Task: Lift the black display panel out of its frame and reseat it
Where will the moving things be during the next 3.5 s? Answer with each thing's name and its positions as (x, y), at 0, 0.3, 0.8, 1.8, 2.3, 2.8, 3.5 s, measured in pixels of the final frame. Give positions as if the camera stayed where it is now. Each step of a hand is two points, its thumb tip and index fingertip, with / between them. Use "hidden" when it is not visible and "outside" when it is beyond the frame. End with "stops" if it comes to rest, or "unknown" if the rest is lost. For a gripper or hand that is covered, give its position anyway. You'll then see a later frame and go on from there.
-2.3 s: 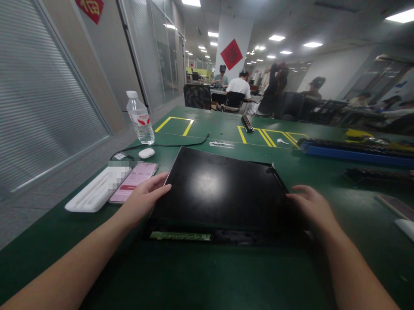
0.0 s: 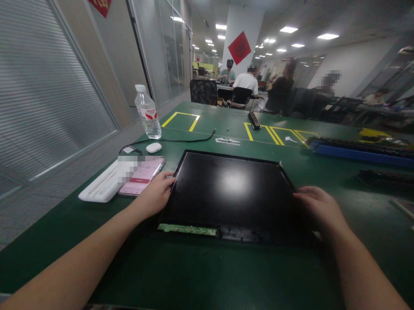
left hand: (173, 188)/(182, 184) (179, 191)/(182, 180) (181, 191)/(182, 177) (171, 187)/(184, 177) (178, 182)/(180, 169) (182, 184)/(179, 171) (185, 188)/(183, 172)

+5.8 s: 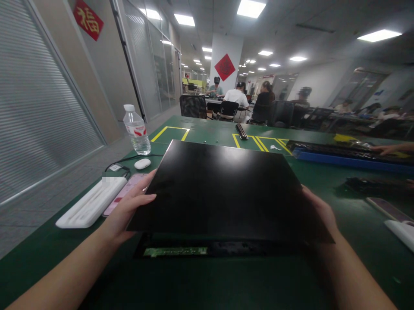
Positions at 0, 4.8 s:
black display panel: (228, 183) (243, 191)
left hand: (160, 193)/(163, 169) (165, 189)/(165, 181)
right hand: (298, 189)/(287, 185) (305, 197)/(304, 193)

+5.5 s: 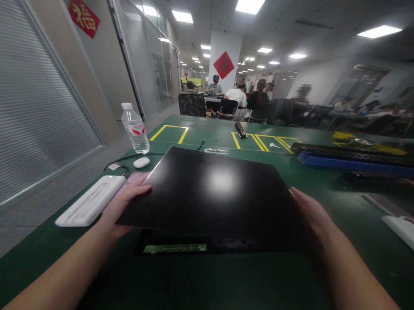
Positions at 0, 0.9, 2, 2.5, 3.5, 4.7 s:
black display panel: (220, 187) (212, 186) (216, 195) (217, 195) (218, 194) (220, 199)
left hand: (157, 186)/(162, 171) (161, 183)/(163, 168) (172, 197)/(174, 179) (174, 196)/(175, 180) (174, 195)/(169, 179) (169, 204)/(168, 192)
right hand: (286, 189)/(271, 187) (290, 188)/(283, 185) (281, 196)/(282, 199) (280, 196)/(281, 199) (282, 196)/(281, 196) (282, 196)/(281, 195)

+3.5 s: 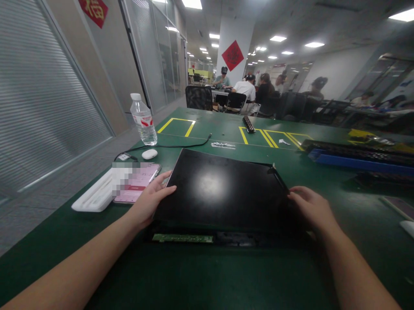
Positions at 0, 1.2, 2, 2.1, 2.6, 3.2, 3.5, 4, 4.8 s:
left hand: (181, 187)/(177, 171) (176, 196)/(175, 184) (176, 198)/(177, 185) (176, 197)/(176, 185) (175, 213)/(183, 190) (162, 228)/(186, 201) (161, 229)/(186, 204) (160, 228)/(187, 207) (172, 201)/(176, 190)

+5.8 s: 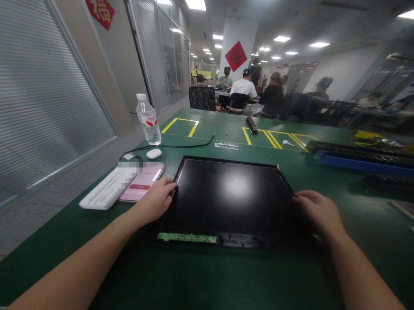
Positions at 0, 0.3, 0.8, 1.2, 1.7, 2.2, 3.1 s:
left hand: (170, 196)/(181, 189) (170, 195)/(181, 187) (170, 193)/(181, 184) (170, 188)/(179, 176) (179, 185)/(176, 171) (185, 191)/(179, 174) (183, 185)/(181, 171)

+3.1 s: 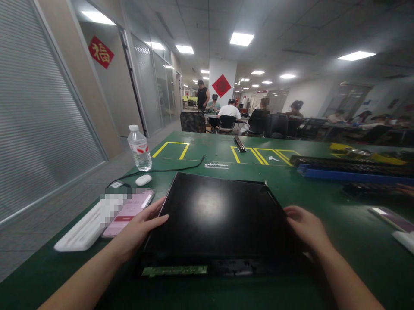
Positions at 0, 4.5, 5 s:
black display panel: (220, 213) (264, 195) (252, 192)
right hand: (287, 217)/(283, 212) (312, 204)/(308, 201) unknown

